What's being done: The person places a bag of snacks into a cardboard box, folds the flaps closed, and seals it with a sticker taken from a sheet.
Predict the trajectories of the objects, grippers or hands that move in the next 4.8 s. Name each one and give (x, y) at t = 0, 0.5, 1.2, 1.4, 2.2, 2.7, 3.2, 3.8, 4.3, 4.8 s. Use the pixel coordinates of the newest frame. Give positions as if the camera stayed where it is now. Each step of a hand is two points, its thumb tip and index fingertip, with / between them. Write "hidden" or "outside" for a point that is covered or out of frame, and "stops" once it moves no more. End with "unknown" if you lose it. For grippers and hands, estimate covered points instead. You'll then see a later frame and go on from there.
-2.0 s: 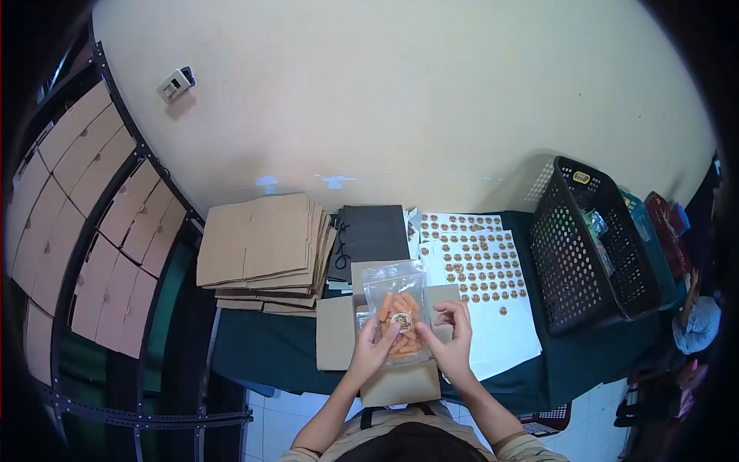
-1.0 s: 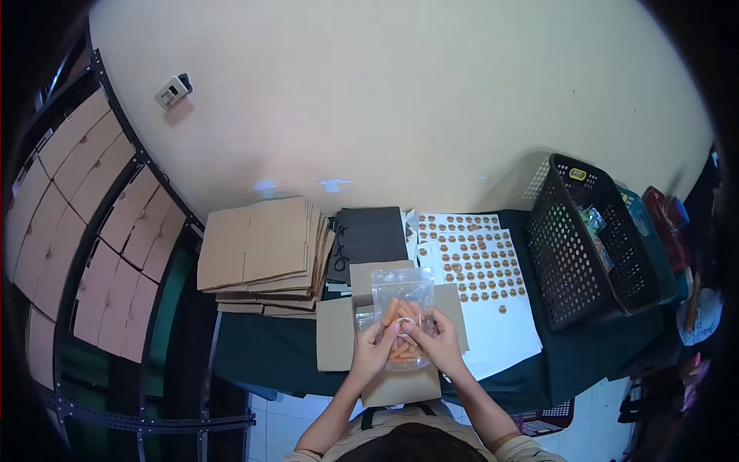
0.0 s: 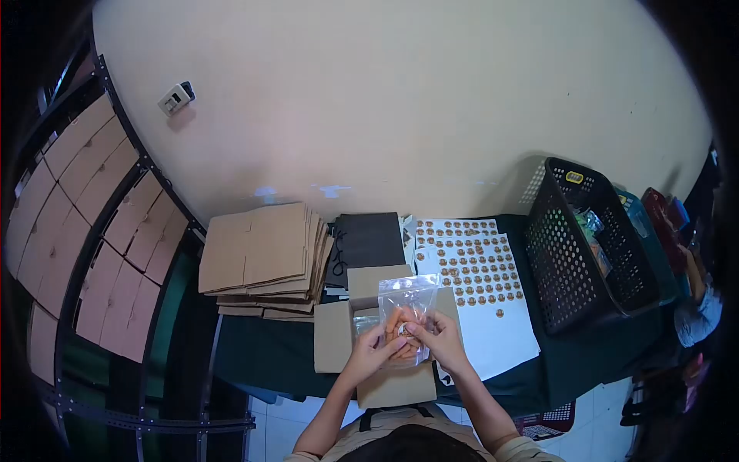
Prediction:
clear bag of orange snack sticks: (406, 321) (419, 312) (426, 289) (424, 289) (417, 308) (414, 311) (402, 304) (416, 302) stops
left hand: (402, 341)/(400, 329) (414, 316)/(415, 317) (418, 297)/(422, 293) (417, 298)/(419, 295) (388, 282)/(392, 281) (408, 293)/(409, 288) (384, 280)/(384, 280) (414, 292)/(413, 288) (408, 288)/(412, 286) (401, 281)/(390, 263)
right hand: (410, 324)/(408, 318) (424, 319)/(425, 310) (431, 301)/(430, 285) (430, 301)/(427, 287) (419, 311)/(421, 303) (422, 298)/(428, 291) (430, 292)/(433, 289) (433, 289)/(439, 283) (434, 287)/(437, 282) (440, 284)/(442, 282)

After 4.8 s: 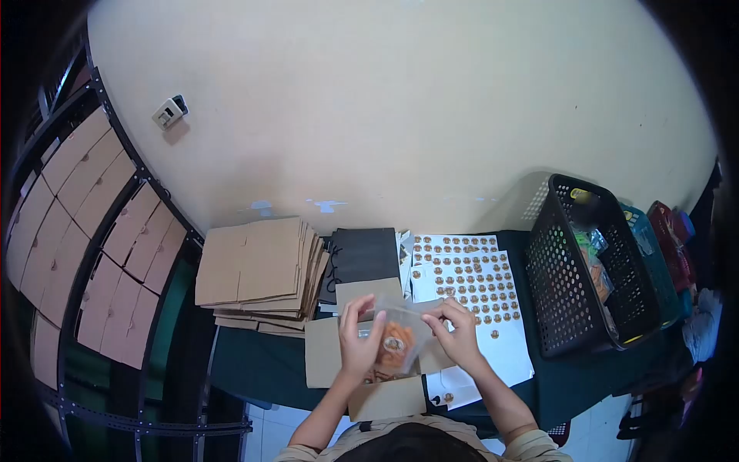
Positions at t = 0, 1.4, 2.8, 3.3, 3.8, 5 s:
clear bag of orange snack sticks: (397, 335) (375, 331) (377, 338) (374, 322) (391, 347) (389, 354)
left hand: (384, 316)/(373, 298) (391, 343)/(384, 323) (351, 315)/(349, 308) (380, 341)/(373, 327) (379, 357)/(373, 348) (374, 351)/(369, 352)
right hand: (424, 321)/(425, 319) (384, 334)/(388, 317) (408, 337)/(412, 337) (393, 335)/(396, 316) (399, 354)/(409, 330) (390, 360)/(391, 341)

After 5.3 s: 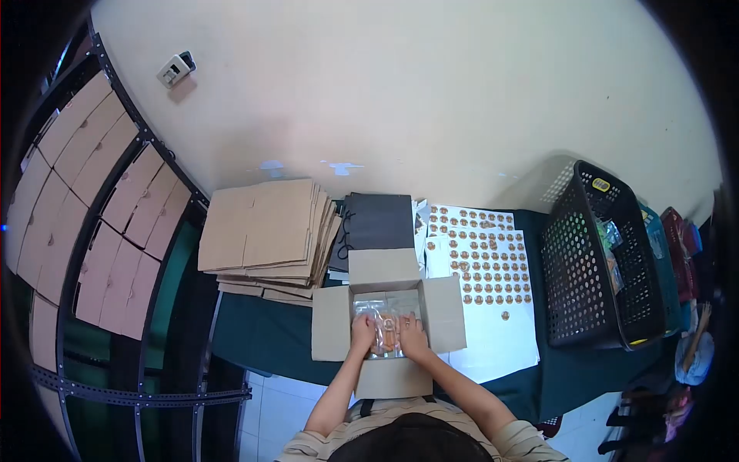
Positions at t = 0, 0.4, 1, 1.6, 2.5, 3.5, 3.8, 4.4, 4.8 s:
clear bag of orange snack sticks: (393, 329) (390, 332) (392, 331) (392, 328) (392, 329) (380, 321) stops
clear bag of orange snack sticks: hidden hidden hidden hidden hidden hidden hidden (627, 302) (606, 311)
left hand: (374, 319)/(371, 319) (377, 329)/(374, 325) (385, 333)/(372, 319) (390, 333)/(374, 313) (384, 341)/(382, 323) (412, 372)/(413, 360) (403, 367)/(406, 357) (540, 342)/(542, 336) (551, 330)/(553, 327)
right hand: (399, 336)/(402, 316) (398, 338)/(401, 317) (398, 339)/(396, 320) (390, 340)/(389, 314) (399, 336)/(397, 318) (522, 333)/(525, 322) (587, 342)/(588, 331) (624, 285)/(621, 280) (605, 305)/(606, 302)

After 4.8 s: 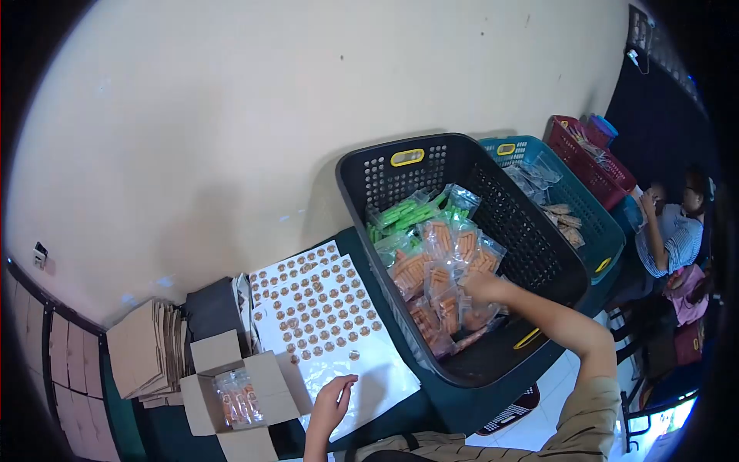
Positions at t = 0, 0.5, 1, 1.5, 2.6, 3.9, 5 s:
clear bag of orange snack sticks: (477, 305) (399, 359) (259, 386) (202, 406) (187, 419) (189, 405) (196, 408)
round label sticker: hidden hidden hidden (307, 354) (180, 431) (185, 409) (199, 409)
left hand: (350, 386)/(355, 379) (311, 409)/(281, 374) (257, 405)/(244, 391) (203, 420)/(201, 407) (193, 432)/(185, 413) (192, 416)/(188, 398) (196, 411)/(199, 402)
right hand: (468, 301)/(472, 294) (441, 347)/(430, 339) (272, 372)/(261, 371) (297, 364)/(302, 354) (183, 428)/(181, 419) (185, 410)/(187, 382) (200, 418)/(197, 398)

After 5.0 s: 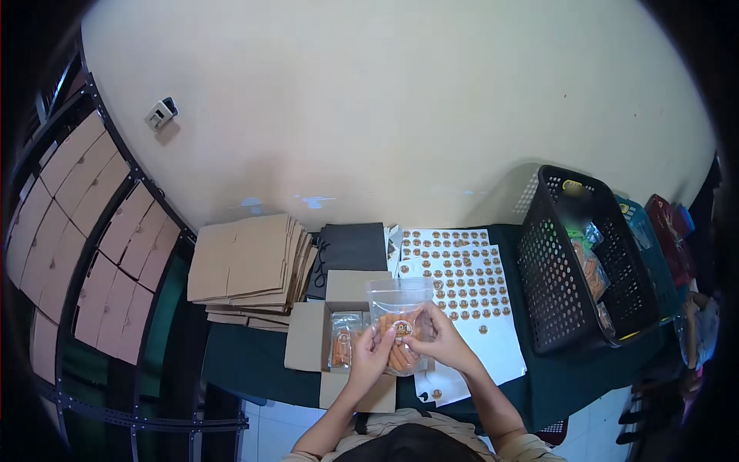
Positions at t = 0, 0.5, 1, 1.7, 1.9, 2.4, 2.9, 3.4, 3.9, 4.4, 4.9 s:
clear bag of orange snack sticks: (401, 327) (402, 328) (403, 328) (401, 331) (400, 332) (398, 333) (406, 333) (402, 334) (392, 341) (392, 338) (396, 330)
round label sticker: (402, 329) (406, 330) (406, 332) (404, 334) (400, 335) (401, 335) (408, 336) (404, 338) (395, 344) (393, 340) (397, 332)
left hand: (392, 332)/(395, 323) (400, 337)/(400, 322) (398, 334)/(399, 322) (397, 338)/(398, 328) (395, 334)/(394, 327) (391, 331)/(393, 330) (401, 341)/(401, 330) (392, 341)/(398, 330) (381, 324)/(379, 322) (380, 319)/(377, 318) (379, 309)/(379, 308)
right hand: (406, 338)/(411, 315) (413, 338)/(409, 315) (411, 333)/(409, 321) (407, 321)/(405, 321) (405, 324)/(403, 323) (400, 337)/(403, 326) (413, 333)/(411, 322) (405, 341)/(407, 326) (409, 334)/(423, 303) (411, 325)/(415, 321) (423, 310)/(425, 309)

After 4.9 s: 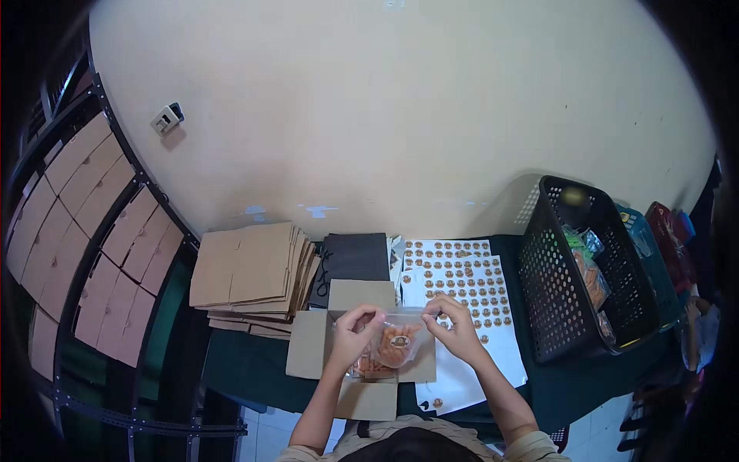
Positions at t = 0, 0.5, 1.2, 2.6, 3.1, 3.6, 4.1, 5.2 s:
clear bag of orange snack sticks: (398, 338) (395, 338) (389, 343) (374, 330) (359, 329) (357, 327) (357, 329) (424, 323)
round label sticker: (400, 341) (393, 341) hidden (372, 332) (353, 327) (357, 325) (357, 327) (424, 322)
left hand: (382, 317)/(382, 316) (384, 313)/(381, 304) (394, 330)/(397, 324) (366, 344)/(362, 322) (353, 341)/(355, 328) (357, 348)/(359, 333) (358, 353)/(361, 334) (498, 338)/(495, 316)
right hand: (426, 319)/(428, 318) (422, 320)/(423, 318) (404, 336)/(410, 322) (385, 341)/(383, 327) (362, 338)/(361, 336) (371, 346)/(375, 346) (361, 359)/(368, 336) (626, 321)/(621, 324)

